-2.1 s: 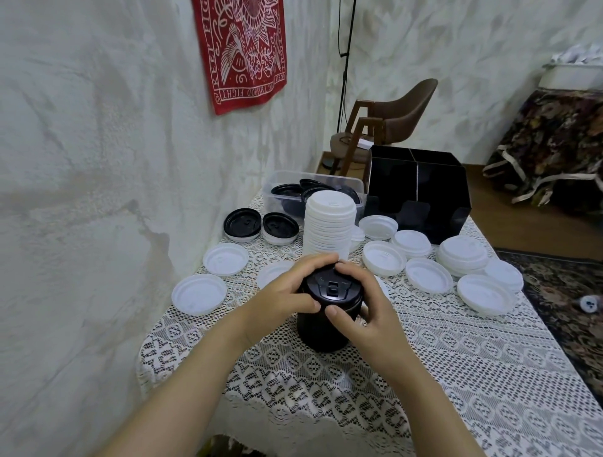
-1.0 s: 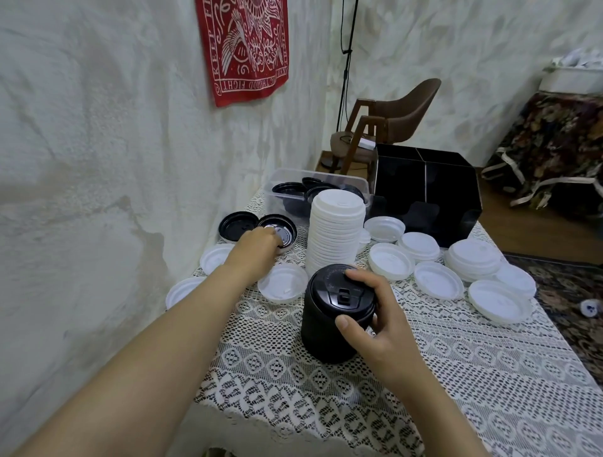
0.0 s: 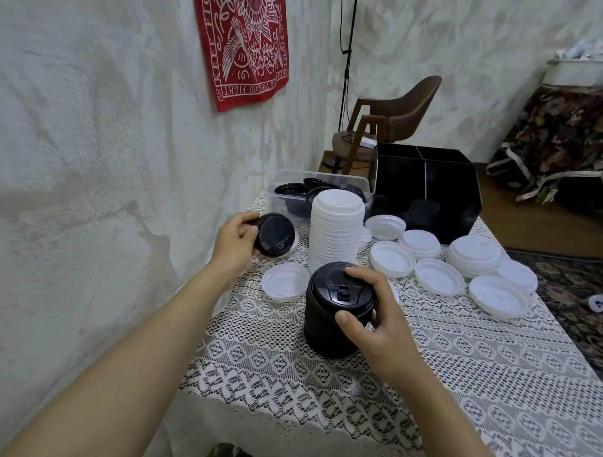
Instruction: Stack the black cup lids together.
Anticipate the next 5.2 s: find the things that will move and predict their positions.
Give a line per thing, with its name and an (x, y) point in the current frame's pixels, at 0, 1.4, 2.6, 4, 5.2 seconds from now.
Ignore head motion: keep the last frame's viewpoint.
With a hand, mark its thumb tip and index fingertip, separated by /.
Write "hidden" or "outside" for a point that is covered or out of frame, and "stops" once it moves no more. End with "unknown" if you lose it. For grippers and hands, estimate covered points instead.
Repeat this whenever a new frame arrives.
stack of black cup lids: (337, 309) (339, 309) (339, 322) (337, 310) (336, 311)
black cup lid: (273, 235) (272, 228) (345, 286) hidden hidden
black cup lid: (241, 227) (241, 227) (241, 227) (245, 228) (274, 263)
black cup lid: (243, 224) (243, 224) (243, 224) (247, 225) (278, 272)
left hand: (252, 227)/(261, 215) (284, 247)/(270, 214) (354, 323)/(355, 266) (242, 250)/(246, 246) (252, 255)/(252, 245)
right hand: (336, 316)/(340, 273) (334, 318)/(349, 261) (346, 286)/(346, 243) (343, 294)/(331, 271) (343, 293)/(330, 271)

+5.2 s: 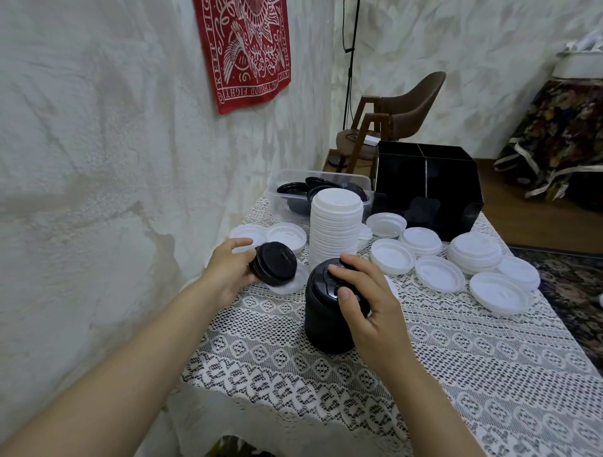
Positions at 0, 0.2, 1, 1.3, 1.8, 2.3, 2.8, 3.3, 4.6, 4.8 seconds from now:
black cup lid: (276, 261) (277, 263) (282, 263) (284, 262) (283, 249) (333, 269) (342, 278) (338, 281) hidden hidden
black cup lid: (271, 268) (284, 274) (284, 274) (284, 274) (284, 274) (284, 274) (284, 274) (284, 274) (282, 266) (283, 262)
left hand: (254, 254)/(254, 243) (245, 253)/(250, 244) (302, 275)/(276, 234) (299, 279)/(277, 231) (291, 276)/(280, 224) (332, 306)/(349, 260) (339, 313)/(356, 277) (322, 299)/(331, 256) (295, 272)/(273, 239) (296, 275)/(274, 235)
right hand: (339, 289)/(327, 268) (340, 289)/(326, 267) (340, 287)/(327, 267) (340, 287)/(327, 268) (340, 291)/(335, 259) (333, 304)/(358, 243) (336, 310)/(346, 253) (327, 297)/(330, 254) (326, 301)/(324, 264) (326, 301)/(327, 261)

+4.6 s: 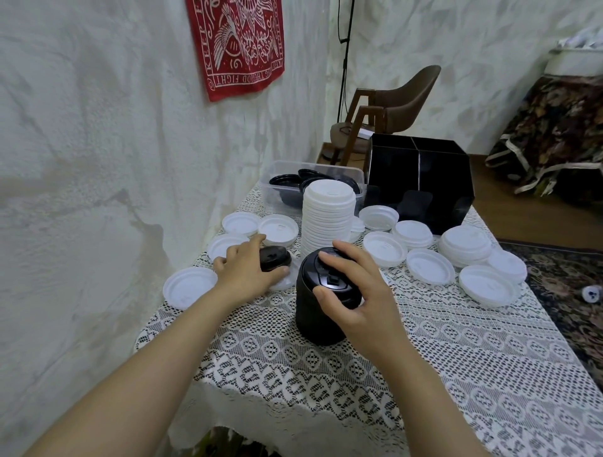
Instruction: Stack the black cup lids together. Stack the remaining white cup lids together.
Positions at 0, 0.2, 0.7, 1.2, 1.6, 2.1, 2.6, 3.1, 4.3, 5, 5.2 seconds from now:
stack of black cup lids: (324, 297) (325, 296) (327, 300) (327, 306) (329, 298) (328, 300) (334, 299) (330, 300) (390, 293) (456, 312) (455, 307)
black cup lid: (273, 257) (274, 253) (321, 243) (333, 265) (336, 269) (331, 273) hidden hidden hidden hidden hidden
left hand: (287, 263)/(265, 231) (287, 267)/(265, 226) (331, 271)/(326, 226) (340, 296)/(350, 256) (333, 300)/(350, 262) (317, 272)/(337, 257) (316, 263)/(336, 251) (313, 267)/(333, 255) (350, 258)/(382, 248) (423, 275)/(454, 278) (425, 273)/(456, 274)
right hand: (316, 292)/(315, 255) (316, 292)/(318, 252) (309, 305)/(332, 242) (323, 317)/(341, 240) (330, 296)/(339, 241) (344, 269)/(329, 249) (344, 272)/(330, 256) (338, 277)/(327, 259) (410, 262)/(394, 233) (420, 356)/(475, 271) (420, 349)/(472, 270)

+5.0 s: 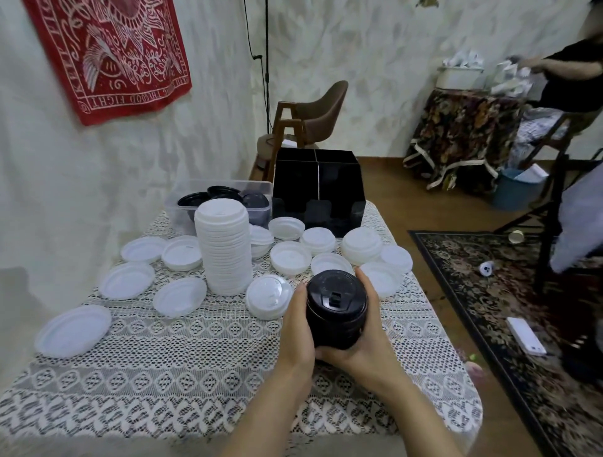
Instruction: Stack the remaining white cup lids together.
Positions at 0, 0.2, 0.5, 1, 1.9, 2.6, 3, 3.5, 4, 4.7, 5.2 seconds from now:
stack of black cup lids: (335, 311) (337, 306) (349, 289) (406, 244) (434, 245) (431, 242) (396, 230) (373, 228) stops
white cup lid: (382, 278) (382, 278) (382, 278) (382, 278) (380, 280) (373, 293) (373, 293) (373, 293) (373, 293) (356, 307) (352, 325)
short stack of white cup lids: (362, 245) (362, 245) (362, 245) (360, 243) (342, 242) (325, 246) (299, 251) stops
white cup lid: (396, 259) (396, 259) (396, 259) (394, 259) (391, 259) (381, 264) (357, 274) (355, 274) (355, 272) (350, 271) (350, 271)
white cup lid: (286, 227) (286, 227) (286, 227) (286, 227) (286, 227) (280, 221) (267, 219) stops
left hand: (306, 282)/(335, 280) (308, 280)/(336, 277) (321, 263)/(353, 264) (358, 244)/(360, 227) (394, 269)/(395, 258) (387, 275)/(391, 250) (360, 282)/(370, 260) (360, 282)/(367, 258) (360, 271)/(366, 248) (307, 319)/(308, 286) (290, 361)/(287, 323)
right hand: (308, 358)/(348, 272) (312, 351)/(349, 271) (326, 329)/(362, 257) (383, 269)/(423, 207) (417, 266)/(447, 213) (414, 262)/(445, 210) (379, 247)/(412, 203) (358, 246)/(386, 207) (363, 249)/(398, 218) (341, 303)/(357, 280) (338, 339)/(345, 321)

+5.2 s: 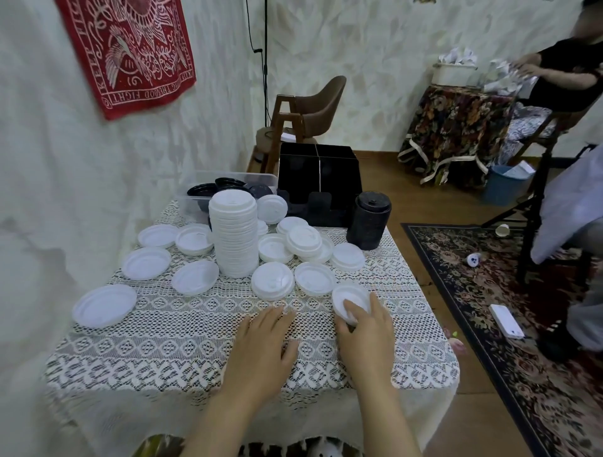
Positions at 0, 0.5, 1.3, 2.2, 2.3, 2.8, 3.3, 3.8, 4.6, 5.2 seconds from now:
white cup lid: (351, 300) (350, 291) (291, 324) (283, 324) (283, 324) (280, 334) (283, 331) stops
white cup lid: hidden hidden (350, 296) (352, 294) (347, 288) (294, 305) (280, 311) (283, 321) stops
white cup lid: (315, 279) (315, 279) (315, 279) (315, 279) (315, 279) (315, 279) (315, 279) (315, 279) (339, 319) (330, 314)
left hand: (298, 331)/(294, 300) (305, 330)/(303, 301) (292, 349)/(288, 284) (284, 333)/(279, 290) (283, 322)/(279, 282) (291, 337)/(289, 270) (300, 331)/(280, 275) (303, 344)/(285, 294) (297, 344)/(286, 294) (297, 344)/(286, 293)
right hand: (338, 314)/(343, 300) (336, 301)/(340, 301) (298, 286)/(290, 290) (336, 306)/(340, 306) (341, 293)/(341, 296) (314, 279)/(300, 290) (323, 284)/(312, 282) (339, 284)/(331, 279) (348, 283)/(341, 282) (321, 332)/(325, 282)

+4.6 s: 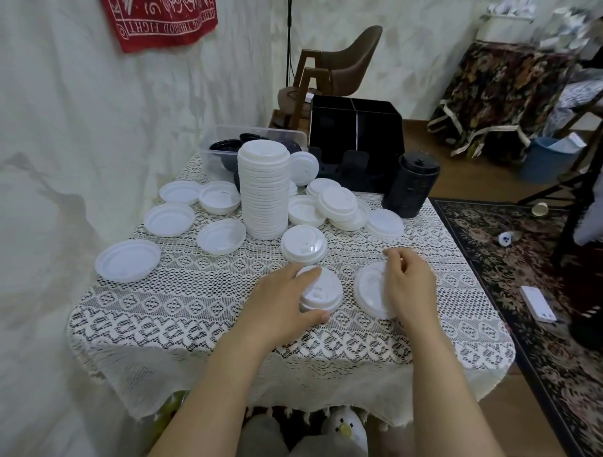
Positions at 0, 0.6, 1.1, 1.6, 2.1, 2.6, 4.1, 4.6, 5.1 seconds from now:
white cup lid: (377, 289) (368, 283) (372, 277) (320, 280) (315, 285) (313, 285) (312, 287) (313, 286) hidden
white cup lid: (221, 236) (221, 236) (221, 236) (221, 236) (221, 236) (221, 236) (257, 264) (269, 251) (319, 284)
left hand: (334, 312)/(320, 258) (333, 312)/(321, 258) (332, 314)/(321, 261) (319, 318)/(290, 239) (318, 311)/(318, 261) (213, 264)/(213, 257) (271, 281)/(248, 237) (281, 269)/(264, 224) (336, 303)/(320, 253)
right hand: (391, 250)/(381, 249) (358, 301)/(363, 249) (354, 287)/(383, 249) (306, 302)/(322, 250) (300, 309)/(317, 254) (302, 309)/(316, 255) (299, 313)/(314, 259) (300, 319)/(316, 252) (324, 316)/(332, 249)

